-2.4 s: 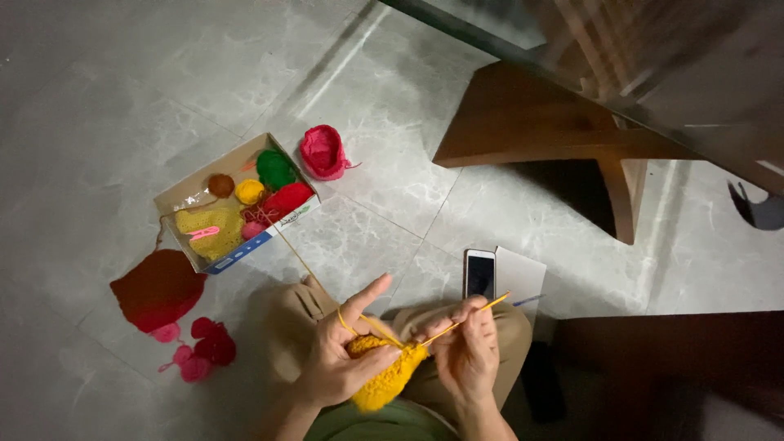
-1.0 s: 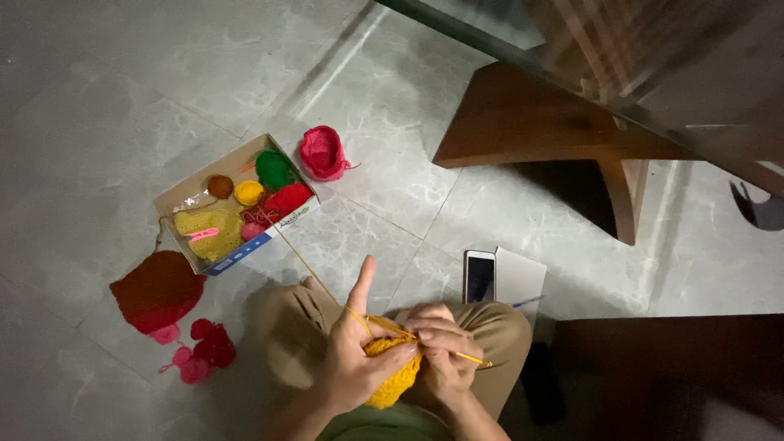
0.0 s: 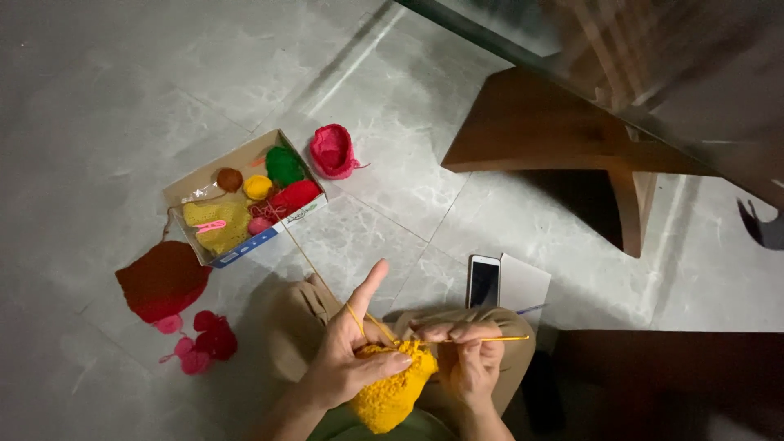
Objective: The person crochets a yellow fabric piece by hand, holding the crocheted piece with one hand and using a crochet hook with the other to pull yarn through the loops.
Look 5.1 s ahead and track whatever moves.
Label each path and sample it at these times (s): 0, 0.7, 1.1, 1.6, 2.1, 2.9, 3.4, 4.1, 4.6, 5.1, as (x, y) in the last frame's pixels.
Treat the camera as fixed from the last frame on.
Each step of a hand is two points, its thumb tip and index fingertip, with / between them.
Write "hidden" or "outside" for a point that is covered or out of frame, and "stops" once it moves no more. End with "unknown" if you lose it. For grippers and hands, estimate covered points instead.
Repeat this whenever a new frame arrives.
yellow crocheted piece: (392, 387) (378, 399) (390, 389) (398, 362) (396, 377) (401, 382) (396, 382) (408, 379) (399, 367) (406, 372)
gold crochet hook: (474, 341) (478, 356) (486, 360) (482, 345) (490, 351) (484, 349) (488, 356) (480, 347) (486, 349) (482, 342)
left hand: (402, 363)/(385, 265) (382, 367)/(404, 291) (395, 368)/(373, 261) (407, 357)/(390, 273) (400, 363)/(378, 265) (399, 358)/(411, 286) (396, 357)/(408, 295) (407, 353)/(403, 286) (402, 356)/(400, 298) (406, 350)/(400, 285)
right hand: (476, 344)/(459, 337) (481, 358)/(465, 354) (478, 359)/(465, 355) (488, 349)/(472, 339) (494, 354)/(478, 346) (495, 354)/(479, 345) (490, 356)/(476, 353) (491, 353)/(478, 342) (497, 357)/(483, 348) (497, 348)/(482, 337)

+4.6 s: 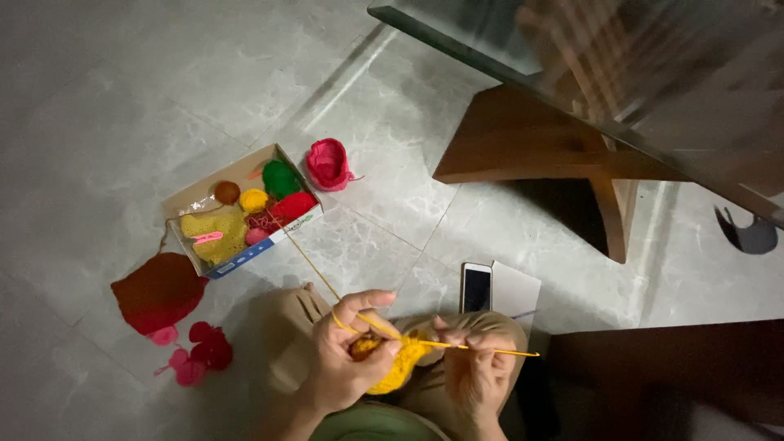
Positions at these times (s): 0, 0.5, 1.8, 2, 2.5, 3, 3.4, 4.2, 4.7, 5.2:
yellow crocheted piece: (394, 366) (400, 371) (398, 366) (394, 367) (392, 352) (397, 362) (389, 362) (415, 377) (404, 393) (404, 350)
gold crochet hook: (477, 348) (473, 342) (456, 340) (461, 348) (472, 344) (470, 346) (470, 348) (453, 339) (444, 353) (437, 304)
left hand: (396, 356)/(394, 300) (401, 351)/(394, 288) (399, 348)/(391, 290) (393, 349)/(388, 289) (390, 347)/(391, 302) (396, 352)/(395, 300) (388, 345)/(386, 298) (398, 349)/(399, 342) (378, 385)/(377, 378) (410, 313)/(400, 261)
right hand: (487, 355)/(474, 347) (487, 347)/(472, 337) (463, 345)/(454, 337) (459, 353)/(455, 348) (475, 348)/(467, 345) (475, 349)/(465, 344) (471, 350)/(465, 349) (458, 343)/(452, 336) (444, 354)/(439, 348) (440, 307)/(433, 299)

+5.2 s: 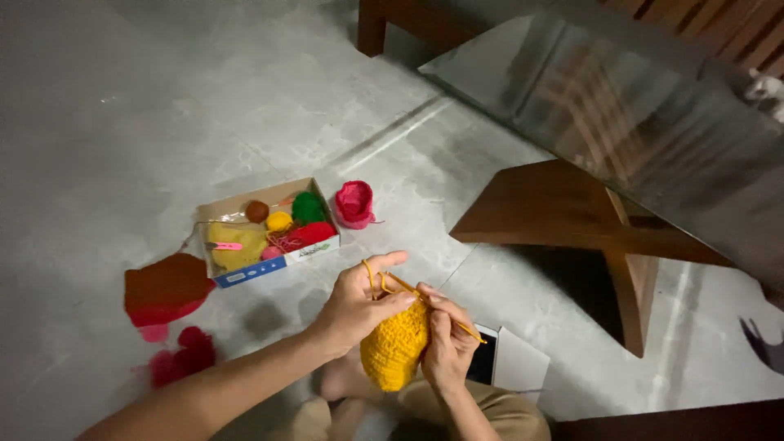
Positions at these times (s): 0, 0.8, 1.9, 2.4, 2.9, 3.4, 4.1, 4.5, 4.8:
yellow crocheted piece: (394, 345) (424, 332) (417, 324) (420, 322) (414, 327) (419, 340) (426, 340) (421, 345) (420, 346)
gold crochet hook: (435, 307) (461, 308) (454, 315) (465, 317) (440, 314) (466, 315) (461, 323) (465, 318) (468, 316)
left hand: (406, 304)/(405, 258) (438, 304)/(435, 272) (420, 295)/(414, 268) (412, 283)/(403, 276) (414, 283)/(409, 275) (407, 298)/(404, 290) (441, 315)/(409, 241) (430, 305)/(399, 242) (403, 277)/(397, 279)
right hand: (437, 312)/(431, 302) (460, 312)/(455, 304) (447, 316)/(444, 303) (467, 322)/(458, 310) (431, 315)/(430, 302) (472, 323)/(466, 310) (462, 330)/(457, 315) (470, 325)/(461, 311) (480, 323)/(468, 309)

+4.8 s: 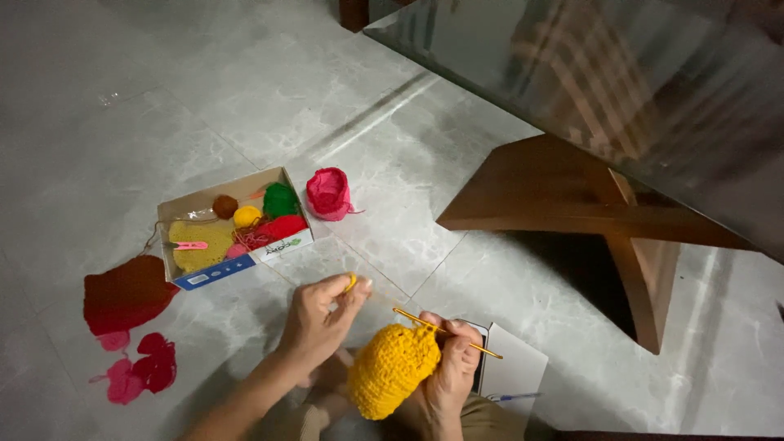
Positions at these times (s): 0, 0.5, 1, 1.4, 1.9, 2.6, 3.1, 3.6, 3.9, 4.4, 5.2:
gold crochet hook: (448, 333) (442, 334) (453, 330) (464, 336) (467, 341) (453, 350) (454, 338) (461, 344) (460, 343) (461, 343) (448, 337)
left hand: (366, 291)/(361, 293) (383, 338)/(383, 246) (404, 329)/(383, 256) (396, 320)/(381, 262) (392, 320)/(383, 273) (391, 321)/(376, 271) (389, 316)/(342, 241) (384, 320)/(365, 254) (387, 319)/(372, 257) (388, 318)/(372, 258) (366, 300)/(313, 234)
right hand: (462, 342)/(449, 325) (456, 343)/(442, 328) (469, 333)/(454, 323) (477, 339)/(463, 331) (475, 343)/(457, 335) (456, 353)/(445, 338) (460, 346)/(446, 328) (473, 352)/(456, 337) (472, 349)/(454, 335) (470, 348)/(453, 335) (444, 336)/(437, 324)

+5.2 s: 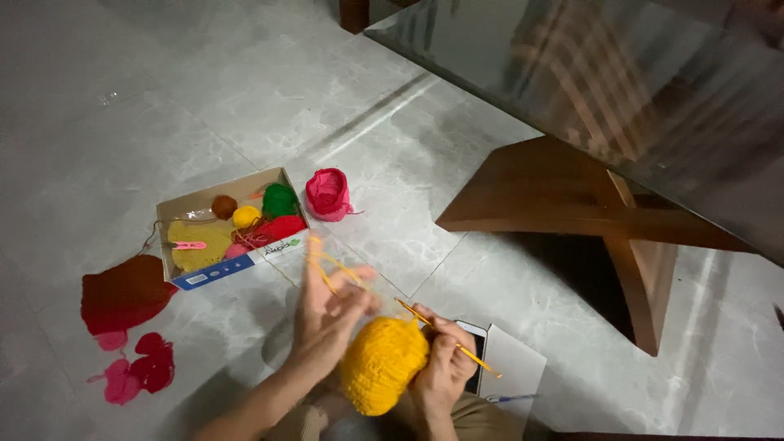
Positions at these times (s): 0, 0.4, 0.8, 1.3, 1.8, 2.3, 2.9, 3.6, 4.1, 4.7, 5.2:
yellow crocheted piece: (383, 364) (403, 380) (396, 387) (329, 364) (317, 385) (342, 374) (358, 353) (360, 369) (372, 352) (357, 362) (361, 369)
gold crochet hook: (448, 338) (461, 329) (459, 329) (419, 333) (405, 306) (414, 322) (414, 321) (440, 311) (444, 348) (460, 337) (432, 337)
left hand: (366, 301)/(314, 235) (337, 302)/(333, 317) (384, 368)/(349, 236) (338, 346)/(328, 228) (327, 365)/(289, 234) (318, 306)/(303, 330) (374, 340)/(358, 231) (365, 351)/(394, 281) (361, 338)/(389, 276) (371, 336)/(360, 317) (384, 349)/(389, 254)
right hand: (444, 337)/(437, 325) (472, 331)/(457, 322) (471, 333)/(457, 322) (395, 321)/(389, 312) (412, 312)/(407, 296) (424, 325)/(415, 312) (396, 310)/(396, 298) (459, 307)/(443, 308) (435, 348)/(427, 334) (475, 340)/(456, 328) (423, 337)/(417, 326)

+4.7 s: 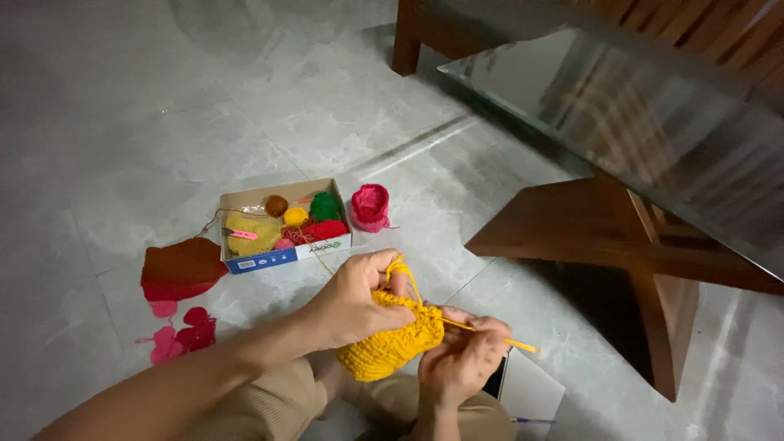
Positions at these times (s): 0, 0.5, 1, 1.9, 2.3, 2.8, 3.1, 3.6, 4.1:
yellow crocheted piece: (392, 338) (396, 342) (387, 346) (392, 348) (389, 355) (397, 352) (403, 346) (387, 364) (400, 351)
gold crochet hook: (481, 333) (456, 330) (474, 345) (456, 335) (458, 348) (477, 337) (455, 346) (495, 342) (459, 338)
left hand: (406, 318)/(398, 299) (419, 326)/(428, 247) (411, 324)/(415, 231) (419, 321)/(416, 240) (419, 330)/(422, 252) (419, 335)/(441, 270) (423, 331)/(427, 252) (405, 336)/(410, 316) (420, 332)/(420, 238)
right hand: (495, 337)/(478, 326) (448, 328)/(444, 319) (470, 347)/(462, 329) (447, 327)/(443, 319) (451, 343)/(449, 328) (494, 344)/(477, 331) (442, 331)/(446, 320) (506, 347)/(494, 336) (447, 329)/(446, 319)

